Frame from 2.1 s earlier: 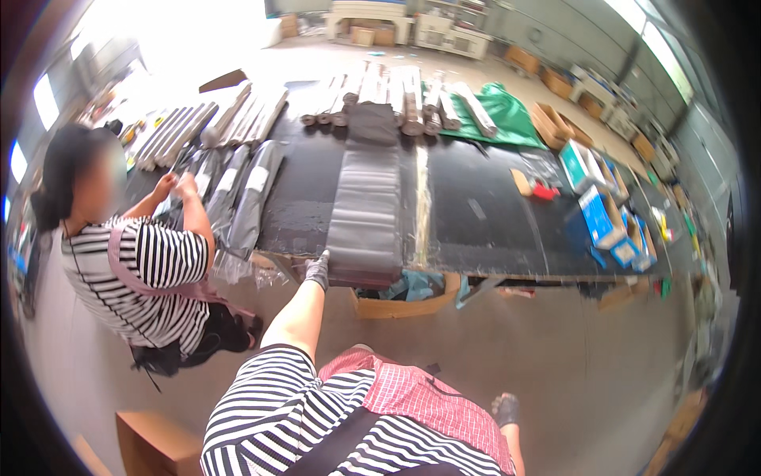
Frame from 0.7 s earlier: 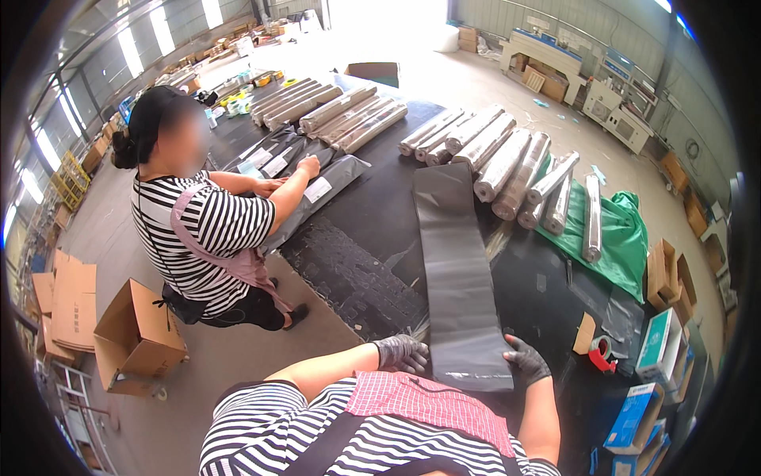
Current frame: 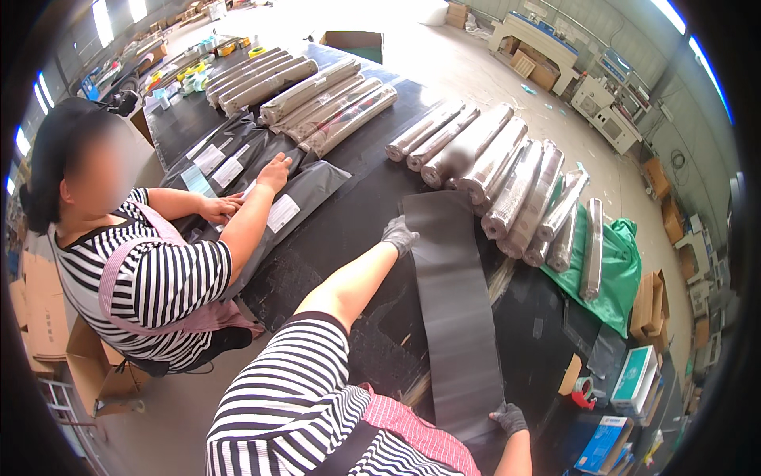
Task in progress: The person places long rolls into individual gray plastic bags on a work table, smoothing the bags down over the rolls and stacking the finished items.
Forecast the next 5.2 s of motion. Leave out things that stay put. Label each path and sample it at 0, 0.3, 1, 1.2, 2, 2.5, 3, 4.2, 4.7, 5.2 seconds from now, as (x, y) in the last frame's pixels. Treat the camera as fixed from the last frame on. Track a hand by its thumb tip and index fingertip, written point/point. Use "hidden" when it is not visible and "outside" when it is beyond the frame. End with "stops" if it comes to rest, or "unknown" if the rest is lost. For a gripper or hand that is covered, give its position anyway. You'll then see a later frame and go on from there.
stack of flat gray plastic bags: (454, 312) (454, 303) (451, 312) (423, 284) (422, 271) (409, 235) (434, 330) stops
gray plastic bag: hidden hidden hidden hidden hidden hidden (435, 317) (449, 302) (471, 306) (424, 248)
wrapped roll with red pattern: (350, 120) (350, 120) (350, 120) (350, 120) (369, 125) (446, 206) (531, 419) (463, 436) (460, 423) (389, 369)
left hand: (419, 235)/(407, 216) (432, 220)/(415, 193) (414, 245)/(407, 238) (396, 196)/(393, 187) (366, 152)/(347, 136) (437, 261)/(441, 240) (432, 394)/(440, 379) (438, 383)/(443, 375) (426, 377)/(419, 368) (377, 315)/(368, 301)
right hand: (489, 416)/(504, 410) (490, 422)/(501, 420) (488, 420)/(501, 415) (485, 409)/(496, 403) (468, 380)/(478, 380) (472, 352)/(492, 341) (518, 431)/(529, 414) (466, 474)/(473, 438) (457, 450)/(466, 414) (399, 339)/(429, 323)

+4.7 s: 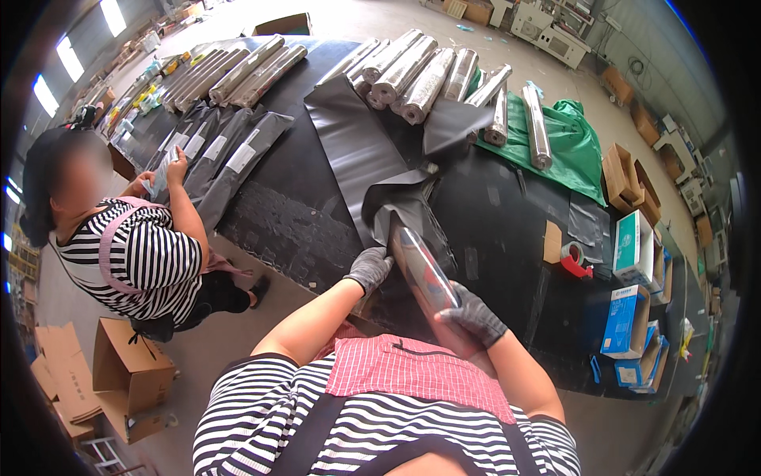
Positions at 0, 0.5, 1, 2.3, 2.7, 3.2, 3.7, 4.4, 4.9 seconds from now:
gray plastic bag: (410, 178) (349, 140) (338, 139) (302, 190) (317, 210) (308, 228) (306, 225) (309, 207) (289, 195)
wrapped roll with red pattern: (428, 283) (352, 255) (352, 261) hidden hidden hidden hidden hidden hidden
left hand: (391, 256)/(384, 253) (334, 213)/(325, 205) (340, 198)/(339, 191) (334, 293)/(340, 289) (336, 314)/(333, 309) (340, 334)/(343, 328) (337, 342)/(340, 336) (321, 271)/(337, 256) (303, 255)/(309, 253)
right hand: (437, 318)/(439, 282) (355, 223)/(382, 208) (367, 200)/(375, 193) (359, 288)/(356, 288) (394, 316)/(395, 311) (340, 327)/(337, 322) (381, 332)/(384, 330) (388, 275)/(374, 269) (348, 237)/(352, 235)

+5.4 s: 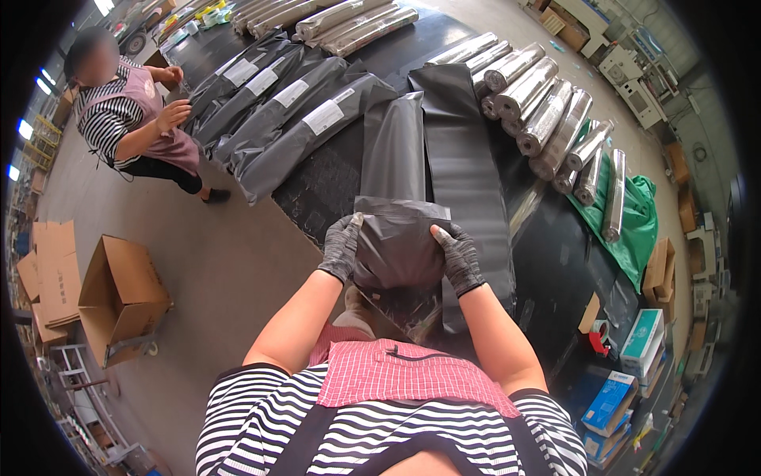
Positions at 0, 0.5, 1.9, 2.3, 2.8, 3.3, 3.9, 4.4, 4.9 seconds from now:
gray plastic bag: (396, 190) (396, 182) (331, 121) stops
wrapped roll with floral pattern: (335, 17) (335, 17) (335, 17) (342, 6) (374, 22) (514, 192) (517, 328) (502, 340) (491, 346)
gray bagged roll with white label: (313, 131) (313, 131) (300, 103) (292, 105) stops
left hand: (361, 216)/(365, 218) (381, 230)/(381, 220) (300, 125)/(310, 109) (322, 40)/(318, 17) (370, 45)/(387, 52) (427, 218)/(436, 210) (467, 308)/(472, 290) (462, 302)/(464, 294) (469, 285)/(464, 282)
right hand: (434, 228)/(431, 225) (426, 229)/(431, 226) (318, 151)/(362, 147) (391, 168)/(401, 160) (411, 129)/(405, 137) (522, 219)/(505, 208) (498, 390)/(520, 357) (490, 399)/(512, 367) (491, 402)/(515, 369)

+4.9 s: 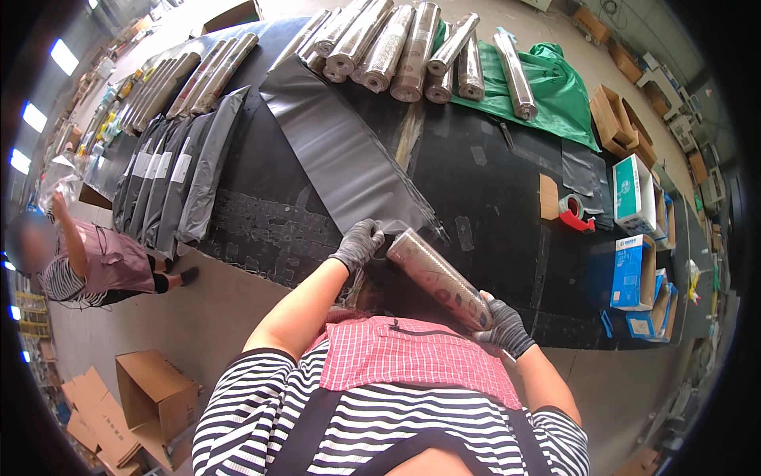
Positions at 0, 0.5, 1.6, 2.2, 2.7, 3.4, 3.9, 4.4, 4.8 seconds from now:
gray plastic bag: (347, 169) (362, 152) (338, 152) (303, 137) (302, 137) (304, 175) (280, 173) (265, 195) (277, 166)
wrapped roll with floral pattern: (440, 281) (429, 281) (374, 279) (301, 271) (299, 264) (309, 317) (306, 301) (302, 298) hidden
left hand: (382, 235)/(376, 235) (371, 241)/(354, 223) (339, 233)/(331, 227) (275, 221)/(276, 215) (280, 221)/(281, 217) (297, 297)/(297, 281) (284, 251)/(291, 247) (304, 286)/(312, 285) (310, 250)/(314, 242)
right hand: (476, 336)/(484, 292) (463, 327)/(450, 294) (401, 312)/(404, 281) (311, 219)/(329, 187) (299, 210)/(316, 181) (338, 277)/(334, 275) (305, 246)/(304, 243) (333, 272)/(330, 269) (322, 253)/(318, 247)

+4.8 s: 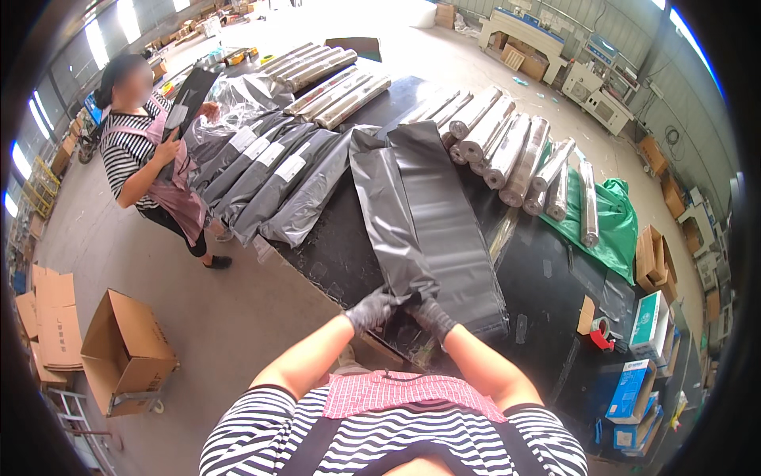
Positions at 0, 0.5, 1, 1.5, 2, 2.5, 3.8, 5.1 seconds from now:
gray plastic bag: (388, 217) (381, 245) (389, 256) (391, 254) (385, 257) (378, 258) (366, 224) (348, 204)
left hand: (396, 301)/(401, 295) (376, 341)/(377, 341) (385, 374)/(386, 371) (384, 372)/(385, 364) (375, 300)/(399, 290) (359, 304)/(382, 291) (375, 252)/(368, 228) (417, 276)/(413, 253)
right hand: (395, 307)/(391, 300) (430, 335)/(429, 335) (397, 365)/(393, 358) (444, 381)/(445, 380) (477, 437)/(482, 433) (417, 311)/(409, 304) (393, 251)/(396, 255) (470, 274)/(487, 274)

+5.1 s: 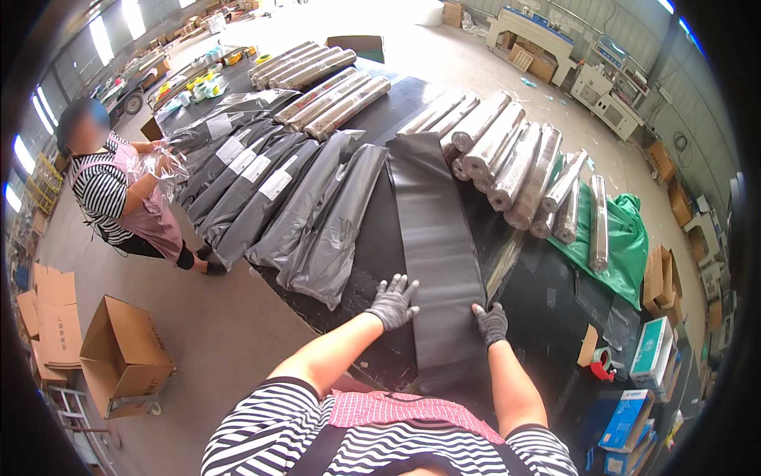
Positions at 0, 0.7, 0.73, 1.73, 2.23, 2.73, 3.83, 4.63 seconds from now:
gray plastic bag: hidden hidden hidden (426, 267) (425, 272) (429, 269) (422, 255) (417, 280)
wrapped roll with red and blue pattern: (348, 107) (350, 102) (349, 101) (482, 275) (452, 406) (432, 410) (415, 413) hidden
left hand: (417, 308)/(415, 282) (328, 134)/(320, 125) (330, 136)/(320, 124) (404, 327)/(414, 319) (400, 345)/(407, 337) (406, 341)/(414, 333) (406, 332)/(413, 321) (375, 379)/(383, 376)
right hand: (475, 305)/(494, 305) (475, 329)/(489, 329) (473, 328)/(486, 329) (489, 326)/(507, 299) (428, 448)/(456, 413) (413, 449)/(441, 416) (415, 364)/(441, 347) (411, 377)/(406, 370)

